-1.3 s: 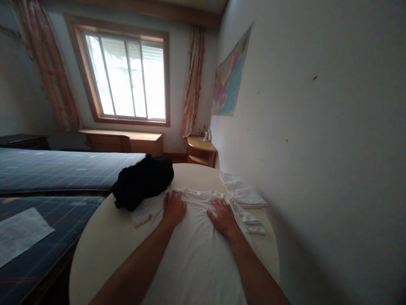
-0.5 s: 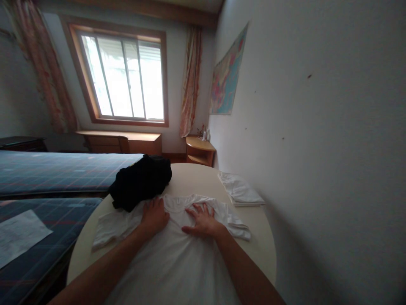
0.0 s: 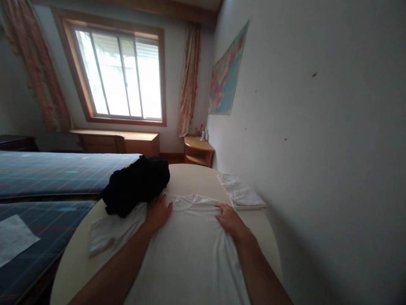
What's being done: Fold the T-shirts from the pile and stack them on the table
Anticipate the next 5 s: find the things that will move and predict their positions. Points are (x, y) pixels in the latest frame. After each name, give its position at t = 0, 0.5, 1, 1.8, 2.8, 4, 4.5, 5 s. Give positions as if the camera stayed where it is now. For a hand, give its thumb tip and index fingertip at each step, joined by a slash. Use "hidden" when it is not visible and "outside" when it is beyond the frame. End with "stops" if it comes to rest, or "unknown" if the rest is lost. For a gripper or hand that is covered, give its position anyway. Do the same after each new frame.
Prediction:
left hand: (169, 203)/(165, 196) (180, 212)/(178, 201) (184, 218)/(190, 205) (192, 228)/(200, 219) (191, 216)/(193, 217) (188, 217)/(196, 214) (192, 224)/(198, 215) (193, 222)/(195, 206)
right hand: (217, 216)/(213, 205) (237, 216)/(236, 212) (242, 197)/(239, 196) (230, 211)/(231, 214) (216, 212)/(213, 208) (210, 239)/(210, 238) (212, 215)/(211, 205) (217, 217)/(214, 203)

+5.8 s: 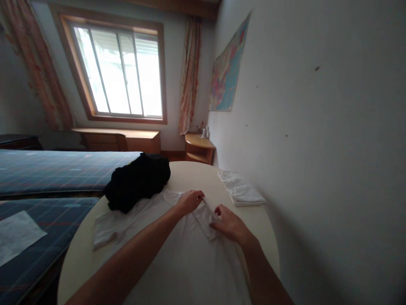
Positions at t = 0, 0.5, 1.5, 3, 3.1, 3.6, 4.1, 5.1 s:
white T-shirt: (192, 250) (191, 255) (167, 248) (197, 238) (197, 239) (196, 238) (191, 234) (193, 235)
left hand: (201, 199)/(205, 198) (207, 191)/(206, 196) (187, 202)/(191, 197) (208, 202)/(210, 199) (209, 204)/(211, 200) (205, 201)/(203, 197) (193, 192)/(189, 188) (196, 201)/(194, 191)
right hand: (213, 226)/(213, 214) (229, 226)/(225, 225) (176, 261)/(179, 228) (215, 225)/(215, 211) (218, 225)/(217, 214) (236, 240)/(236, 238) (232, 232)/(231, 229) (241, 243)/(243, 247)

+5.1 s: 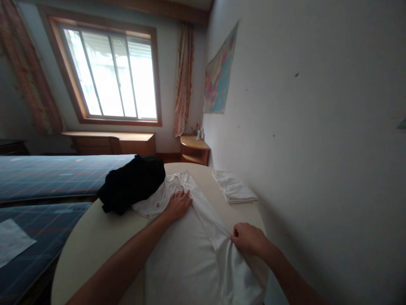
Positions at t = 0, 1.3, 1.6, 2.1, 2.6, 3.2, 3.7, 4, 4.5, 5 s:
white T-shirt: (188, 233) (186, 234) (188, 235) (188, 236) (184, 228) (182, 213) (183, 217) (181, 217) (181, 217) (182, 220)
left hand: (191, 200)/(189, 191) (190, 202)/(189, 194) (195, 205)/(194, 196) (197, 208)/(198, 202) (221, 288)/(228, 283) (202, 246)/(208, 238) (210, 245)/(213, 243) (206, 234)/(210, 233) (208, 242)/(214, 237) (209, 251)/(221, 240)
right hand: (234, 238)/(236, 241) (213, 271)/(204, 230) (213, 253)/(206, 227) (216, 241)/(206, 223) (229, 229)/(222, 228) (224, 239)/(218, 231) (223, 232)/(219, 233) (229, 241)/(218, 231) (230, 233)/(226, 230) (235, 239)/(229, 237)

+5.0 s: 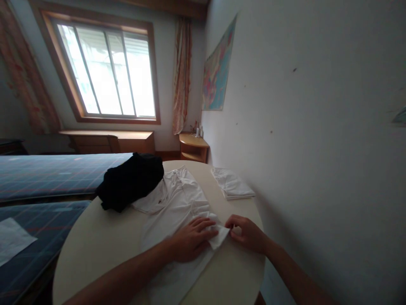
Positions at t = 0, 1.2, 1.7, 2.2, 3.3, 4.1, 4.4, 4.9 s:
white T-shirt: (180, 216) (183, 226) (184, 226) (190, 216) (188, 220) stops
left hand: (207, 246)/(219, 235) outside/(237, 281) (226, 292)/(245, 286) (209, 272)/(216, 236) (156, 198)/(156, 194) (149, 203)/(152, 200) (155, 193)/(160, 189) (168, 197)/(173, 194)
right hand: (232, 234)/(227, 232) (223, 236)/(224, 238) (199, 224)/(194, 210) (210, 203)/(205, 200) (191, 190)/(198, 183) (179, 192)/(181, 185) (172, 194)/(175, 186) (171, 187)/(176, 191)

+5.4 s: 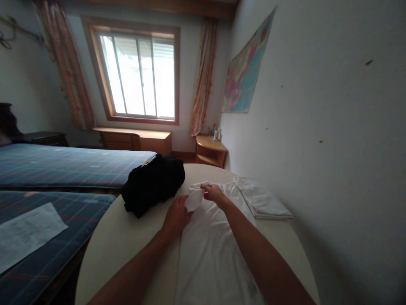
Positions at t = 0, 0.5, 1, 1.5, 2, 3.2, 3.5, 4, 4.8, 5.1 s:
white T-shirt: (213, 236) (213, 236) (210, 232) (207, 230) (209, 231) (208, 234) (207, 235) (226, 236) (222, 236) (215, 225)
left hand: (189, 210)/(190, 198) (184, 209)/(189, 204) (185, 210)/(190, 208) (183, 207)/(187, 208) (182, 211)/(192, 209) (186, 209)/(186, 207) (188, 216)/(187, 209) (207, 221)/(212, 213) (207, 232)/(207, 224) (197, 233)/(195, 224)
right hand: (200, 185)/(199, 189) (209, 200)/(206, 194) (195, 186)/(198, 189) (193, 184)/(193, 180) (194, 190)/(191, 189) (185, 200)/(190, 191) (189, 194)/(190, 187) (212, 189)/(208, 184) unknown

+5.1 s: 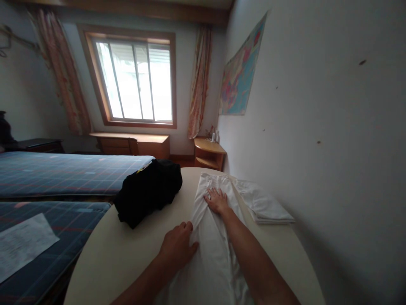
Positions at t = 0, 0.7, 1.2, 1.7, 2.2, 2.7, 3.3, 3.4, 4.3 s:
white T-shirt: (214, 232) (220, 242) (222, 245) (223, 243) (224, 243) (223, 243) (222, 243) (223, 243) (215, 216)
left hand: (195, 242)/(193, 232) (204, 257)/(205, 238) (208, 252)/(212, 240) (213, 269)/(213, 234) (219, 271)/(224, 260) outside/(230, 286) outside outside (199, 260)/(211, 256)
right hand: (205, 196)/(209, 189) (213, 222)/(208, 211) (212, 220)/(204, 217) (218, 217)/(211, 213) (216, 218)/(212, 214) (218, 223)/(213, 215) (224, 225)/(218, 213) (225, 224)/(218, 212) (222, 212)/(221, 204)

